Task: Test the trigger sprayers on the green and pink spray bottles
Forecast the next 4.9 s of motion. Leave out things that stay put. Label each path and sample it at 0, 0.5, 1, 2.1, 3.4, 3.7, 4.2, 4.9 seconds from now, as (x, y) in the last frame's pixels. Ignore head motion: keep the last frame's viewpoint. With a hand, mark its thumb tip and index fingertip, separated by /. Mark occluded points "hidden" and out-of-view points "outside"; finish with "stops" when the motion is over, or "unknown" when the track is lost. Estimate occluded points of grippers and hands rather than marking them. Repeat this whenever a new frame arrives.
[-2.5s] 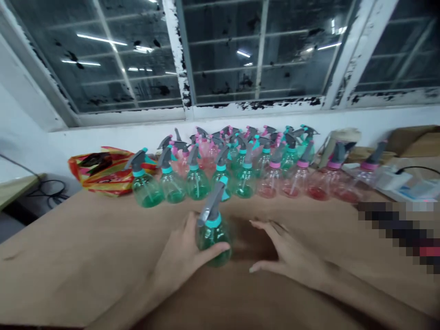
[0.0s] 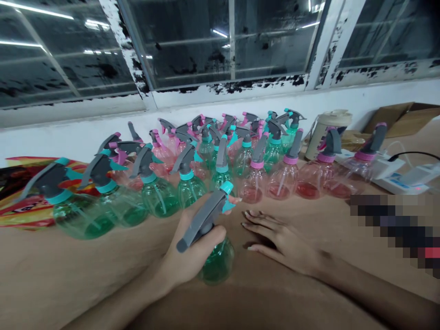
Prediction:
left hand: (220, 227)/(233, 209) (223, 217)/(230, 217) (222, 219)/(211, 229) (219, 217)/(218, 225) (220, 217)/(212, 225) (221, 216)/(215, 222) (224, 216)/(225, 208) (227, 212)/(228, 210)

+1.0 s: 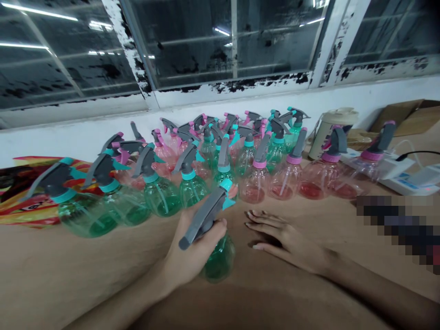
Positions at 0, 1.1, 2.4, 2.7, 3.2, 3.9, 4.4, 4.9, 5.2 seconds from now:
left hand: (224, 219)/(213, 229) (221, 218)/(220, 225) (222, 217)/(214, 226) (223, 216)/(217, 223) (226, 216)/(227, 208) (229, 213)/(230, 210) (223, 218)/(218, 226) (227, 217)/(232, 210) (229, 214)/(234, 204)

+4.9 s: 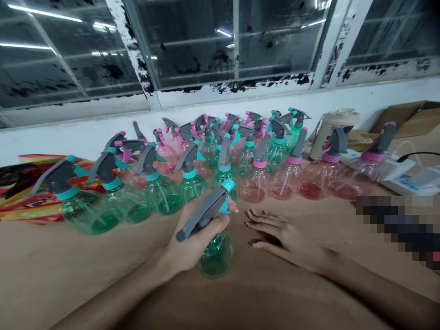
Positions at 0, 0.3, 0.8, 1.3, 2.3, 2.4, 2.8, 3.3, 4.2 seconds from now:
left hand: (227, 214)/(232, 208) (229, 212)/(234, 202) (224, 215)/(223, 218) (225, 218)/(230, 215) (228, 218)/(237, 196) (226, 219)/(235, 206) (221, 220)/(232, 213) (225, 215)/(231, 208) (226, 216)/(228, 215)

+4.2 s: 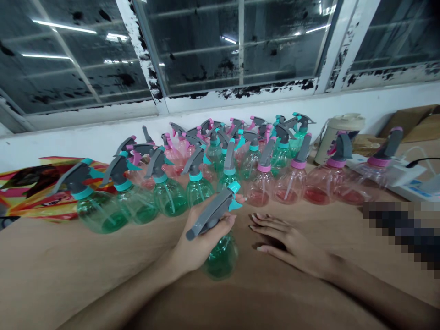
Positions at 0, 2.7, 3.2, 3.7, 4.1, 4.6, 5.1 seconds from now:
green spray bottle with grey trigger: (220, 249) (56, 218) stops
green spray bottle with grey trigger: (98, 208) (98, 208) (148, 236) (227, 280) (238, 259) (220, 271) (211, 260)
left hand: (231, 218)/(233, 217) (96, 204)/(62, 194) unknown
right hand: (262, 252)/(250, 229) (287, 316)/(275, 291) (321, 317)/(301, 297) (250, 324)/(243, 234) (243, 312)/(235, 233) (254, 282)/(238, 228) (252, 252)/(242, 230)

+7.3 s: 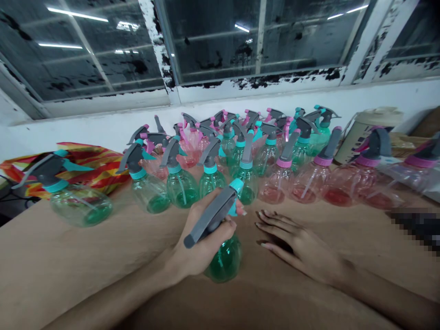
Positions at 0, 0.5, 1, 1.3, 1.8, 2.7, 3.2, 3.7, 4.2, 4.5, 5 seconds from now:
green spray bottle with grey trigger: (222, 251) (222, 249) (222, 250) (221, 250) (222, 250) (222, 250) (222, 251) (218, 248) (103, 249) (99, 225) (117, 200)
left hand: (234, 220)/(239, 215) (235, 219)/(240, 221) (233, 220)/(237, 213) (233, 219)/(240, 213) (233, 220)/(237, 216) (237, 217)/(245, 209) (239, 219)/(243, 198) (231, 230)/(231, 216) (100, 226)/(104, 225) (94, 203)/(93, 211) (116, 180)/(112, 182)
right hand: (268, 247)/(255, 226) (268, 246)/(256, 226) (268, 246)/(256, 226) (268, 247)/(257, 227) (268, 247)/(257, 226) (269, 248)/(256, 226) (268, 247)/(256, 225) (268, 246)/(257, 227) (267, 249)/(257, 228) (272, 250)/(261, 228) (160, 231)/(179, 202)

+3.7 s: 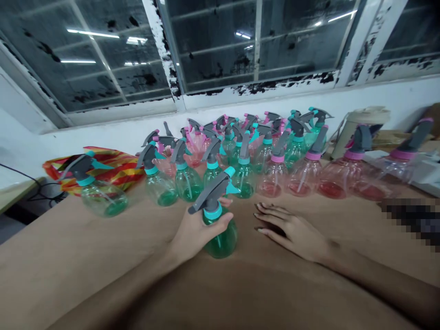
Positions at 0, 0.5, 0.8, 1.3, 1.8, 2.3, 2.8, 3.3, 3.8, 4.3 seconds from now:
green spray bottle with grey trigger: (219, 229) (125, 231) (120, 214) (133, 194) (131, 191) stops
green spray bottle with grey trigger: (160, 185) (160, 185) (160, 185) (160, 185) (159, 190) (149, 219) (165, 255) (202, 233) (206, 229) hidden
left hand: (229, 213)/(230, 203) (123, 211)/(125, 212) (117, 194)/(115, 202) (133, 176)/(129, 179) (111, 205)/(97, 191) (133, 220)/(129, 193) (158, 226)/(166, 209) (206, 202)/(213, 179) (213, 201)/(224, 182) unknown
right hand: (264, 232)/(255, 217) (264, 236)/(255, 218) (268, 237)/(259, 218) (171, 214)/(186, 193) (139, 193)/(165, 174) (134, 222)/(160, 200) (136, 303)/(177, 239) (252, 240)/(246, 224) (254, 236)/(245, 219) (256, 232)/(245, 219)

